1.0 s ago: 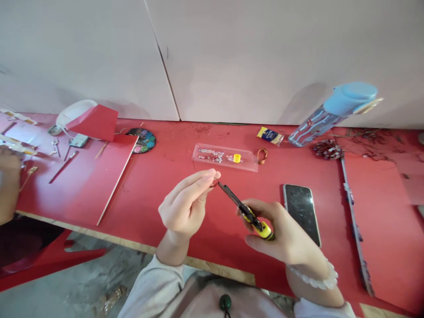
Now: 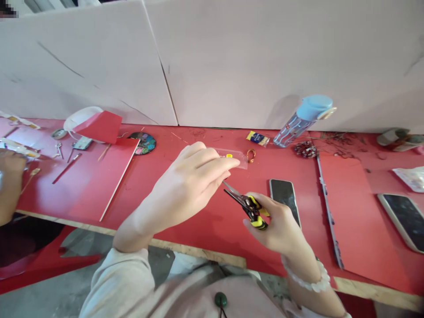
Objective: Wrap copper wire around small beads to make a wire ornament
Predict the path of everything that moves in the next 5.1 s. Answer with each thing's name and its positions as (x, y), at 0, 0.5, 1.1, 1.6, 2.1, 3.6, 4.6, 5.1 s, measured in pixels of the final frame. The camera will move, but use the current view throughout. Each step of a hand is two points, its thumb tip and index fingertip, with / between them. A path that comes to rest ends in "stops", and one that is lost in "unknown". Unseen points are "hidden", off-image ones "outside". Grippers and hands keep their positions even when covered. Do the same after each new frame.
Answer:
yellow and black pliers: (252, 208) (259, 211) (263, 215) (264, 216) (261, 220) (263, 213) (264, 217) (258, 224)
beaded copper wire: (221, 179) (235, 187) (244, 195) (242, 192) (247, 198) (227, 196) (225, 207) (226, 204)
left hand: (223, 173)/(237, 170) (234, 182)/(246, 184) (231, 189)/(248, 194) (231, 197)/(245, 203) (245, 191)/(252, 200) (223, 199)/(231, 208) (222, 213)/(226, 222) unknown
right hand: (251, 219)/(243, 204) (258, 222)/(253, 202) (264, 223)/(257, 206) (264, 222)/(259, 207) (256, 228)/(249, 214) (265, 214)/(263, 197) (263, 218)/(261, 200) (254, 229)/(248, 209)

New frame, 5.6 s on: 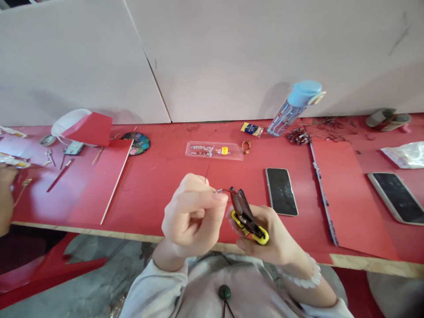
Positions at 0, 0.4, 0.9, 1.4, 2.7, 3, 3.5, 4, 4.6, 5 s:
yellow and black pliers: (247, 221) (244, 221) (250, 223) (242, 225) (245, 220) (245, 222) (246, 227) (249, 231) stops
beaded copper wire: (221, 191) (225, 184) (220, 185) (224, 187) (234, 192) (232, 194) (227, 193) (226, 196) stops
left hand: (222, 197)/(220, 201) (222, 187)/(225, 184) (215, 187)/(216, 175) (217, 195)/(221, 192) (225, 199)/(235, 199) (225, 198)/(232, 200) (222, 200)/(222, 205) (219, 205)/(220, 212) (223, 206)/(223, 213) (219, 209)/(226, 215)
right hand: (240, 242)/(237, 231) (238, 253)/(243, 242) (239, 250)/(229, 228) (233, 247)/(229, 233) (236, 241)/(235, 230) (238, 246)/(241, 235) (244, 260)/(245, 247) (251, 267)/(247, 251) (252, 271)/(247, 252) (254, 274)/(247, 255)

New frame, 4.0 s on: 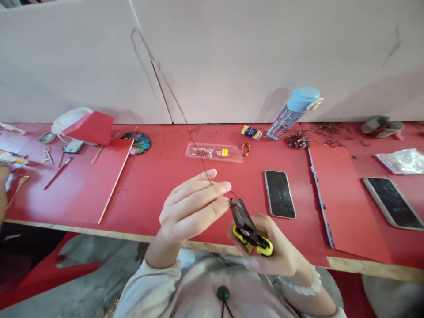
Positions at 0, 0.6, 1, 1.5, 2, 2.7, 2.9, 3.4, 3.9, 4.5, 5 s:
yellow and black pliers: (248, 231) (248, 232) (248, 233) (249, 233) (248, 233) (249, 229) (248, 229) (245, 225) (242, 222) (248, 226) (246, 227)
left hand: (220, 204)/(220, 211) (224, 205)/(224, 212) (220, 208)/(227, 214) (222, 208)/(226, 212) (223, 203)/(227, 208) (222, 201)/(227, 201) (221, 200)/(228, 203) (223, 197)/(232, 197) (225, 197)/(235, 196) (225, 201)/(234, 202) (225, 201)/(230, 200)
right hand: (250, 266)/(246, 251) (251, 271)/(246, 252) (252, 273)/(246, 254) (253, 274)/(246, 255) (250, 268)/(245, 251) (246, 256)/(244, 245) (242, 252)/(242, 242) (238, 247)/(242, 241) (239, 244)/(237, 235) (245, 256)/(246, 248) (245, 263)/(243, 249)

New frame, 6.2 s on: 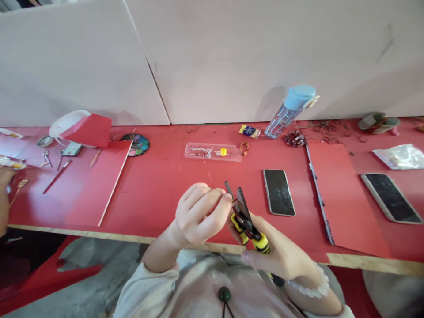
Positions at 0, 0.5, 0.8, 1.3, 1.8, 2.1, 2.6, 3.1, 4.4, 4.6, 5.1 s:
yellow and black pliers: (245, 223) (247, 227) (247, 229) (247, 233) (246, 233) (245, 233) (250, 235) (250, 234) (251, 236) stops
beaded copper wire: (232, 200) (229, 203) (231, 206) (230, 211) (231, 210) (230, 208) (235, 207) (237, 209) (234, 210) (229, 208) (222, 207)
left hand: (222, 201)/(229, 205) (224, 206)/(232, 215) (225, 209)/(232, 219) (226, 215)/(231, 222) (224, 209)/(230, 229) (223, 210)/(230, 227) (231, 212)/(232, 214) (242, 214)/(236, 214) (240, 219)/(237, 215) (234, 212)/(229, 212) (225, 211)/(219, 211)
right hand: (244, 254)/(235, 236) (248, 256)/(225, 232) (249, 258)/(223, 229) (249, 262)/(223, 231) (247, 263)/(222, 231) (245, 262)/(221, 226) (251, 264)/(241, 248) (250, 267)/(243, 249) (253, 266)/(246, 251) (256, 267)/(249, 252) (255, 273)/(249, 256)

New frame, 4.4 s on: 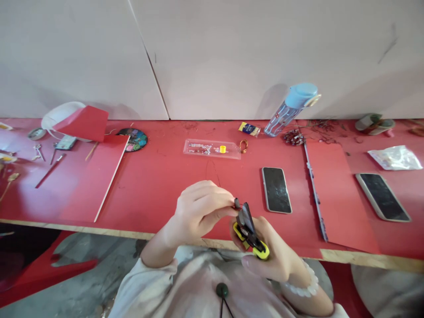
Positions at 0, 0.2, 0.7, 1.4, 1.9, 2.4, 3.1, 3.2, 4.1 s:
beaded copper wire: (235, 207) (229, 205) (223, 203) (231, 208) (235, 207) (234, 208) (231, 216) stops
left hand: (240, 215)/(237, 211) (234, 209)/(229, 208) (225, 207)/(219, 207) (230, 213)/(225, 212) (230, 213)/(230, 215) (231, 213)/(229, 215) (220, 216)/(225, 222) (220, 216)/(225, 224) (218, 218)/(227, 230)
right hand: (250, 261)/(244, 247) (254, 263)/(247, 248) (253, 268)/(247, 252) (250, 268)/(241, 249) (251, 259)/(237, 242) (251, 259)/(237, 239) (251, 267)/(242, 250) (251, 268)/(241, 250) (246, 268)/(234, 246)

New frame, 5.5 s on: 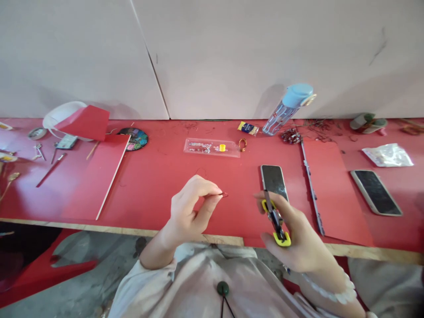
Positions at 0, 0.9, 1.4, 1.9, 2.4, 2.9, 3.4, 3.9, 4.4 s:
yellow and black pliers: (276, 221) (246, 221) (247, 222) (246, 222) (278, 214) (245, 228) (246, 227) (248, 229) (249, 229)
beaded copper wire: (222, 194) (210, 216) (209, 216) (210, 216) (223, 212) (222, 199) (229, 196) stops
left hand: (216, 196)/(220, 199) (225, 224)/(230, 219) (222, 221)/(227, 221) (219, 217)/(222, 222) (222, 213)/(222, 215) (219, 202)/(219, 205) (221, 202)/(226, 205) (223, 203)/(228, 206) (220, 206)/(227, 206)
right hand: (267, 233)/(253, 200) (251, 224)/(241, 196) (250, 228)/(242, 203) (251, 231)/(244, 211) (263, 238)/(252, 220) (246, 254)/(232, 233) (248, 254)/(239, 238) (249, 254)/(245, 241) (253, 256)/(249, 244)

